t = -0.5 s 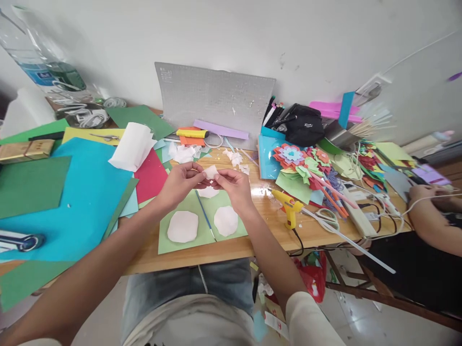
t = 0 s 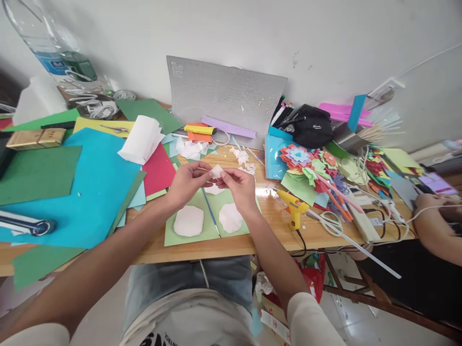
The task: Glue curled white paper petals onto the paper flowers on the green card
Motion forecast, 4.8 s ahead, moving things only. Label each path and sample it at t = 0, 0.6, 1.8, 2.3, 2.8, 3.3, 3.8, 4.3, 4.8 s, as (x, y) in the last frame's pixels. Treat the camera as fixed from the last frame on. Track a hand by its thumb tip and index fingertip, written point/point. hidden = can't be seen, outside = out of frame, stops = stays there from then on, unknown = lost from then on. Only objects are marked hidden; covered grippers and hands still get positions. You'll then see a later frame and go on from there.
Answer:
left hand: (217, 173)/(212, 172) (212, 173)/(212, 172) (214, 178)/(213, 173) (215, 177)/(214, 170) (218, 179)/(216, 171) (216, 179)/(217, 169) (213, 176)/(213, 169) (219, 178)/(216, 182) (217, 175)/(213, 178)
right hand: (220, 171)/(218, 172) (219, 176)/(215, 175) (214, 179)/(214, 183) (217, 179)/(214, 181) (216, 180)/(213, 180) (215, 178)/(215, 179) (217, 180)/(215, 181) (219, 176)/(218, 178) (258, 212)/(254, 210)

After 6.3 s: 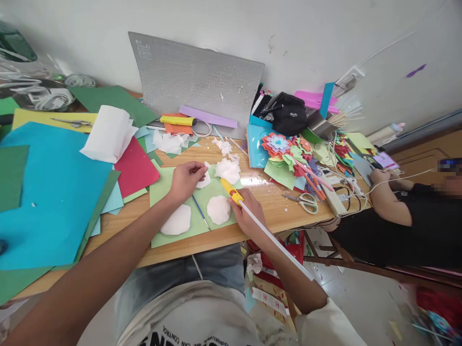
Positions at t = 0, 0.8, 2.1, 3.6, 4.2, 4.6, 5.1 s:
yellow hot glue gun: (233, 193) (232, 193) (231, 191) (274, 187) stops
small white paper petal: (206, 165) (207, 165) (208, 167) (212, 170) (213, 172) (214, 171) (213, 168)
right hand: (232, 199)/(232, 195) (231, 199)/(232, 196) (231, 198)/(233, 197) (269, 193)/(270, 192) (280, 204)/(281, 203) (221, 235)/(219, 229) (201, 216)/(195, 211)

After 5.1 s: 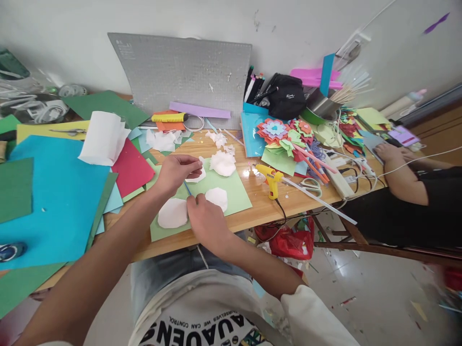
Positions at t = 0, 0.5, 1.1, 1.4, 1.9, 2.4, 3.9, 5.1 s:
thin blue paintbrush: (194, 200) (206, 225) (241, 183) (237, 181) (231, 184) (232, 181) (228, 184) (197, 207)
small white paper petal: (203, 161) (206, 166) (213, 170) (214, 170) (214, 170) (214, 168) hidden hidden
left hand: (206, 164)/(201, 164) (206, 168)/(203, 171) (212, 171)/(213, 175) (212, 171)/(213, 175) (214, 171)/(213, 174) (210, 172)/(212, 174) (193, 178)/(197, 177) (190, 155)/(192, 152)
right hand: (197, 210)/(191, 205) (209, 227)/(201, 229) (240, 185)/(235, 182) (233, 182)/(228, 178) (228, 183)/(222, 178) (229, 183)/(223, 178) (228, 185)/(222, 182) (200, 212)/(193, 208)

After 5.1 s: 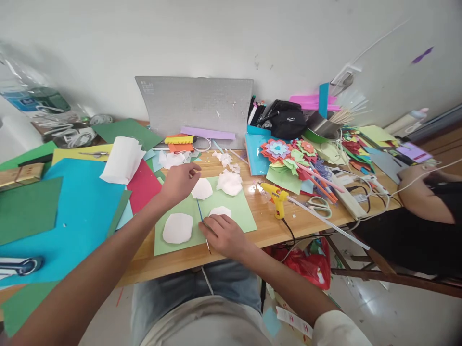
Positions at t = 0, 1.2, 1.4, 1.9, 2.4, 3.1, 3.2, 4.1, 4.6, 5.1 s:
small white paper petal: hidden hidden hidden (198, 156) (201, 158) (212, 185) (213, 186) (208, 189) (212, 194) (212, 194)
left hand: (199, 173)/(201, 171) (211, 153)/(213, 150) (207, 154)/(210, 151) (198, 155)/(201, 158) (204, 162)/(204, 163) (214, 182)/(211, 187) (215, 184)/(212, 189) (211, 188)/(207, 189) (215, 196)/(211, 195) (214, 194)/(210, 195)
right hand: (207, 230)/(200, 226) (208, 226)/(197, 220) (216, 222)/(206, 216) (231, 206)/(225, 202) (231, 206)/(225, 203) (216, 188)/(215, 183) (215, 187)/(214, 184) (276, 226)/(282, 222) (273, 202)/(277, 202) (274, 200)/(273, 199)

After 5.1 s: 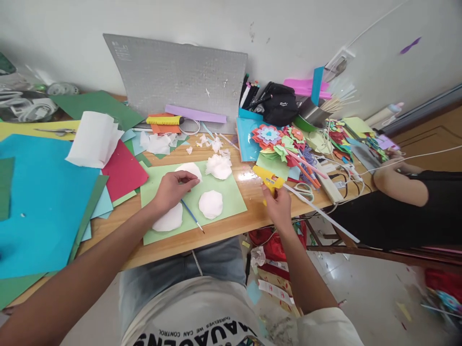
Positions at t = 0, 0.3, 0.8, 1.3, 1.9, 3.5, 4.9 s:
yellow hot glue gun: (269, 179) (234, 187) (223, 188) (221, 189) (222, 189) hidden (260, 174)
small white paper petal: (199, 180) (198, 178) (196, 179) (196, 179) (196, 179) (196, 178) (198, 169)
left hand: (202, 180)/(198, 181) (201, 179)/(197, 180) (200, 179)/(197, 181) (199, 179)/(197, 182) (200, 179)/(197, 182) (200, 179)/(197, 182) (201, 168)/(196, 170)
right hand: (262, 185)/(261, 185) (235, 196)/(233, 187) (227, 195)/(226, 188) stops

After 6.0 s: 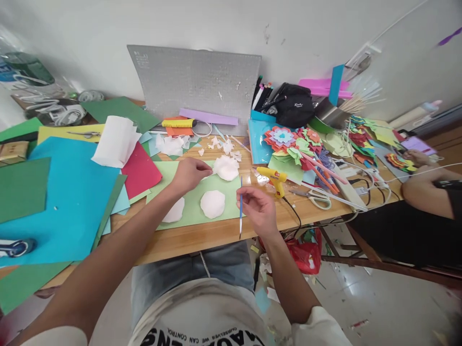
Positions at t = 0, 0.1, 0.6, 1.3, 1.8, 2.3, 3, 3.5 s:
thin blue paintbrush: (240, 209) (245, 202) (238, 181) (233, 184) (233, 186) (230, 184) (232, 186) (240, 188)
left hand: (213, 172)/(211, 173) (215, 172)/(214, 173) (214, 172)/(215, 173) (215, 171)/(214, 173) (214, 172)/(214, 174) (215, 172)/(214, 174) (214, 173)/(214, 175) (197, 154)/(203, 146)
right hand: (238, 202)/(237, 195) (240, 196)/(241, 188) (234, 183)/(229, 181) (229, 185)/(224, 181) (230, 185)/(224, 182) (230, 185)/(224, 183) (230, 187)/(225, 183) (234, 187)/(228, 185)

